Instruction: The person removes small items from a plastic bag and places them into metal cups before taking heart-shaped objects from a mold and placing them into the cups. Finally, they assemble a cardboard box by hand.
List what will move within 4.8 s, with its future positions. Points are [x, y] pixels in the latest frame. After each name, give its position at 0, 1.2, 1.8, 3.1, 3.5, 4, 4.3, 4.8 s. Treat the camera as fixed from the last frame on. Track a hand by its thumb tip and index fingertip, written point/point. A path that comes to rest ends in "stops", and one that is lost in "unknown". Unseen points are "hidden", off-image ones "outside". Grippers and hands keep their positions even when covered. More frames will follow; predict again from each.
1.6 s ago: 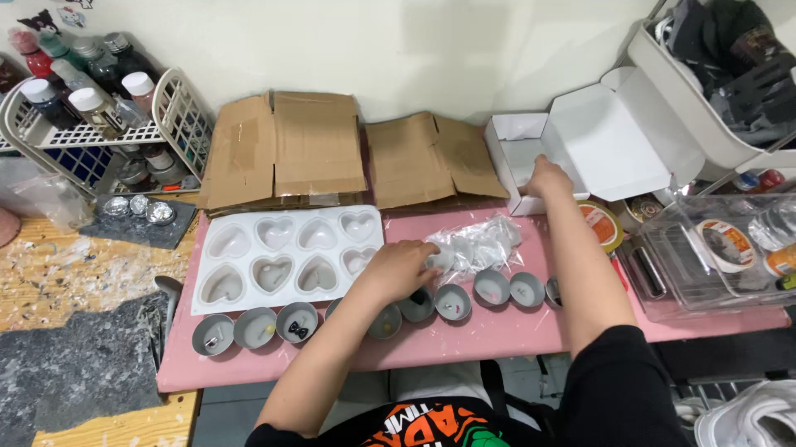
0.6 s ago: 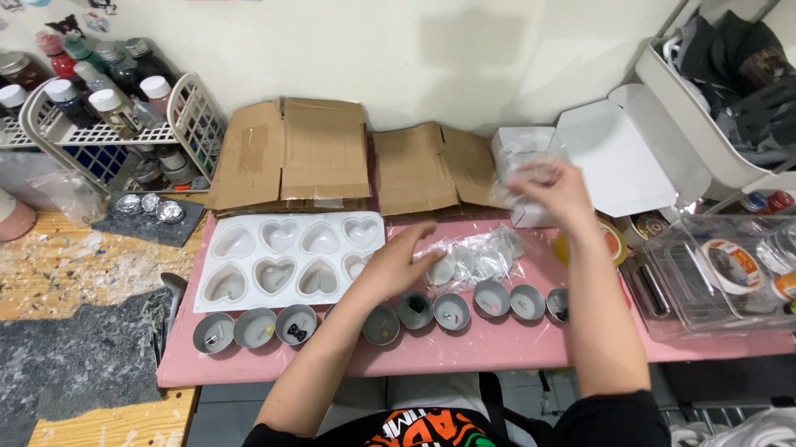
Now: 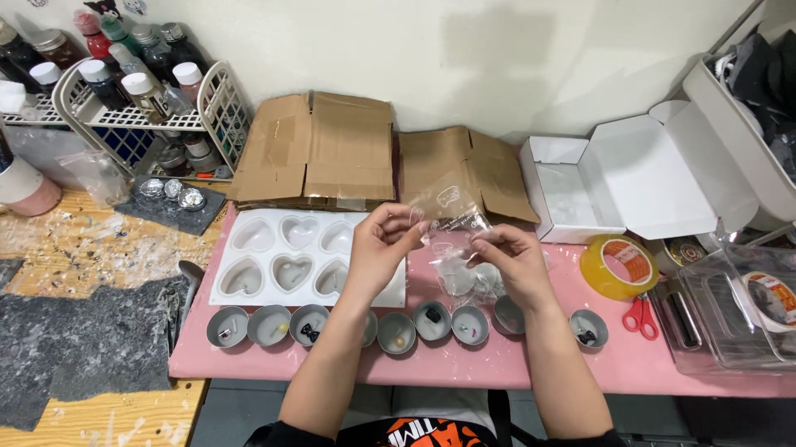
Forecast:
clear printed plastic bag: [448, 209] [448, 261] [451, 246] [437, 254] [433, 250] [439, 277] [440, 286] [439, 284]
left hand: [421, 228]/[416, 217] [447, 246]/[446, 233] [432, 236]/[439, 225] [412, 222]/[410, 217] [402, 224]/[399, 222] [418, 258]/[431, 241] [431, 267]/[433, 252] [438, 268]/[440, 243]
right hand: [479, 245]/[476, 241] [458, 256]/[456, 245] [447, 266]/[449, 238] [456, 270]/[452, 261] [472, 246]/[474, 236] [446, 254]/[447, 241] [456, 252]/[462, 231] [461, 241]/[457, 237]

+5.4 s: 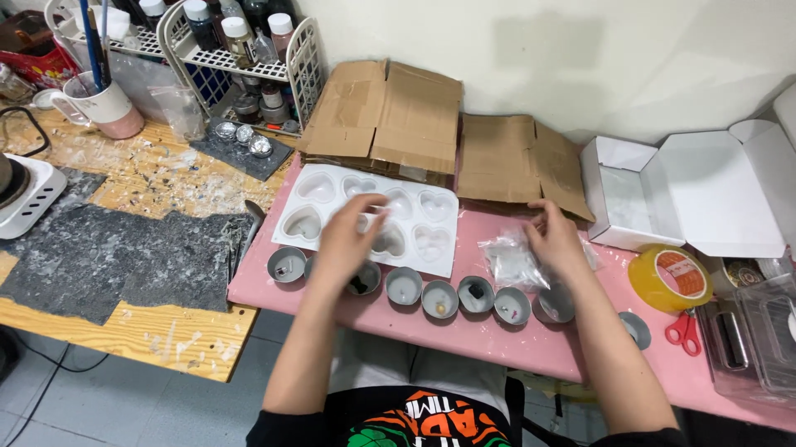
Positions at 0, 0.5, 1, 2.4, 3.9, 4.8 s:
clear printed plastic bag: [512, 252] [509, 253] [509, 253] [509, 253] [526, 237] [568, 223]
gray heart-shaped piece: [302, 225] [302, 225] [302, 225] [313, 214] [555, 224] [539, 240]
white silicone heart mold: [368, 217] [371, 218] [376, 213] [379, 212] [410, 206] [410, 206]
left hand: [387, 214]/[384, 198] [297, 214]/[283, 216] [296, 193]/[284, 193] [303, 193]/[295, 196] [494, 210]/[492, 201] [546, 206]/[541, 198]
right hand: [524, 225]/[533, 206] [426, 220]/[425, 202] [325, 203]/[328, 193] [324, 224]/[330, 215] [560, 228]/[562, 214] [547, 252]/[550, 234]

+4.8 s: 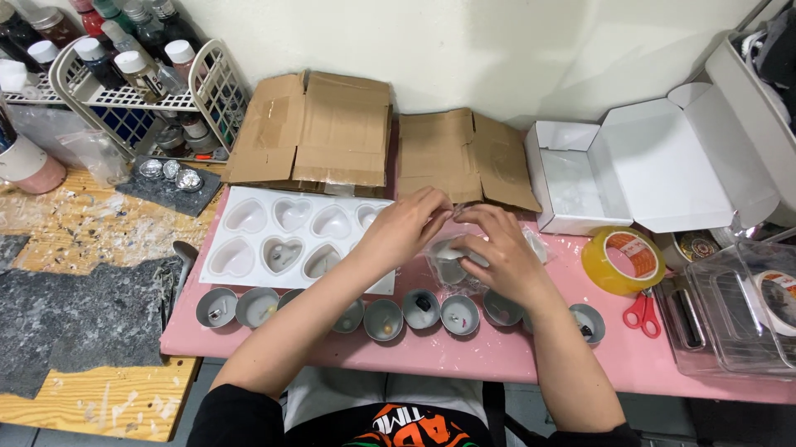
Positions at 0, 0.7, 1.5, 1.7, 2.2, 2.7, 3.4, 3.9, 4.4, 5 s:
clear printed plastic bag: [450, 242] [452, 242] [465, 252] [464, 254] [462, 254] [463, 255] [465, 255] [462, 254] [456, 255] [449, 254]
gray heart-shaped piece: [450, 251] [444, 255] [469, 222] [464, 231] [461, 231] [464, 233] [464, 235] [463, 235] [457, 239] [448, 237]
left hand: [448, 216]/[443, 208] [440, 220]/[449, 210] [452, 238]/[462, 212] [452, 245]/[459, 218] [449, 241]/[459, 217] [444, 233]/[461, 217] [446, 239]/[468, 216] [449, 236]/[472, 215] [455, 227]/[462, 213] [449, 217]/[454, 214]
right hand: [461, 263]/[458, 245] [458, 268]/[453, 252] [484, 231]/[486, 209] [474, 238]/[469, 215] [475, 231]/[475, 213] [478, 237]/[471, 217] [482, 240]/[476, 224] [474, 235]/[478, 222] [469, 237]/[469, 225] [465, 243]/[468, 229]

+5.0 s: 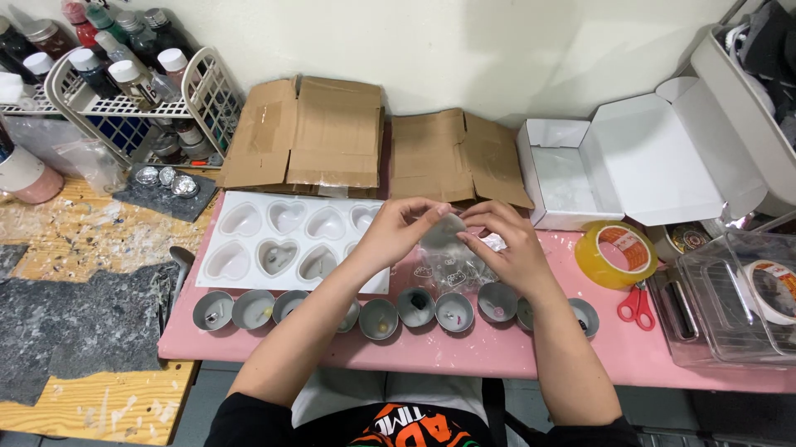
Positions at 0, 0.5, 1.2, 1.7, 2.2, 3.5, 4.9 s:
left hand: [444, 214]/[450, 211] [441, 211]/[447, 212] [451, 222]/[456, 211] [444, 217]/[450, 213] [447, 222]/[452, 215] [439, 242]/[458, 223] [434, 234]/[457, 212]
right hand: [461, 239]/[463, 225] [458, 241]/[464, 227] [449, 251]/[457, 239] [453, 245]/[461, 233] [463, 239]/[460, 228] [457, 248]/[455, 236] [450, 249]/[449, 230]

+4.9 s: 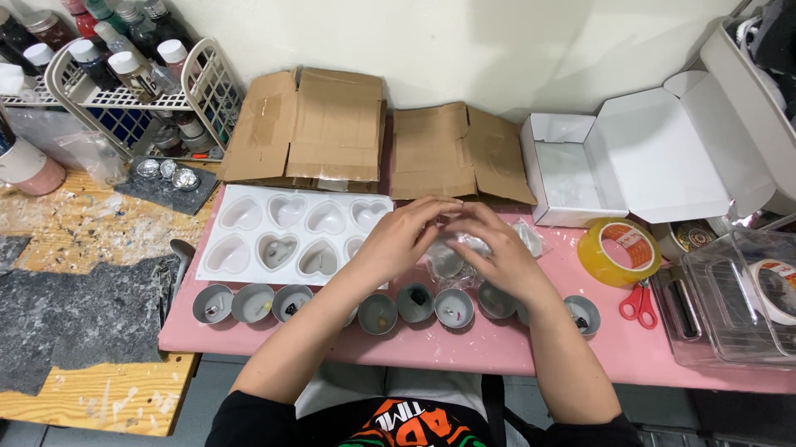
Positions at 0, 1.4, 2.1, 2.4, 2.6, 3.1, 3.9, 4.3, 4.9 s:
gray heart-shaped piece: [449, 241] [454, 230] [451, 237] [456, 240] [455, 240] [455, 238] [450, 235] [448, 257] [446, 251]
left hand: [435, 229]/[458, 207] [431, 219]/[425, 191] [423, 215]/[429, 206] [427, 219]/[434, 211] [423, 217]/[432, 209] [419, 218]/[434, 211] [434, 223]/[427, 203] [436, 267]/[435, 245] [418, 254]/[429, 241]
right hand: [451, 244]/[450, 225] [481, 215]/[480, 202] [479, 215]/[475, 203] [486, 218]/[477, 205] [488, 219]/[476, 212] [492, 220]/[477, 218] [463, 240]/[472, 198] [457, 254]/[459, 228] [467, 277]/[466, 242]

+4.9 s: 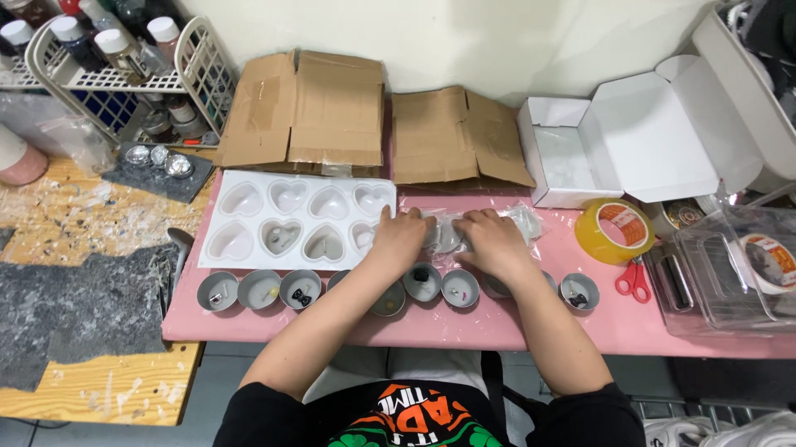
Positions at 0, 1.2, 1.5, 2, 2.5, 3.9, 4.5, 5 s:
white silicone heart mold: [305, 220] [305, 220] [305, 220] [305, 220] [305, 220] [305, 220] [288, 224] [290, 220]
clear printed plastic bag: hidden [572, 159] [562, 134] [448, 195] [474, 192] [448, 218] [453, 231] [453, 231]
left hand: [414, 238]/[425, 225] [432, 258]/[434, 234] [443, 243]/[433, 211] [428, 208]/[434, 201] [418, 214]/[419, 210] [303, 209]/[304, 190] [217, 231]/[204, 226] [236, 219]/[203, 204]
right hand: [463, 260]/[462, 225] [578, 155]/[584, 149] [578, 128]/[584, 126] [464, 211]/[463, 198] [467, 221]/[466, 215] [476, 231]/[454, 225] [328, 228]/[316, 217] [286, 216]/[293, 204]

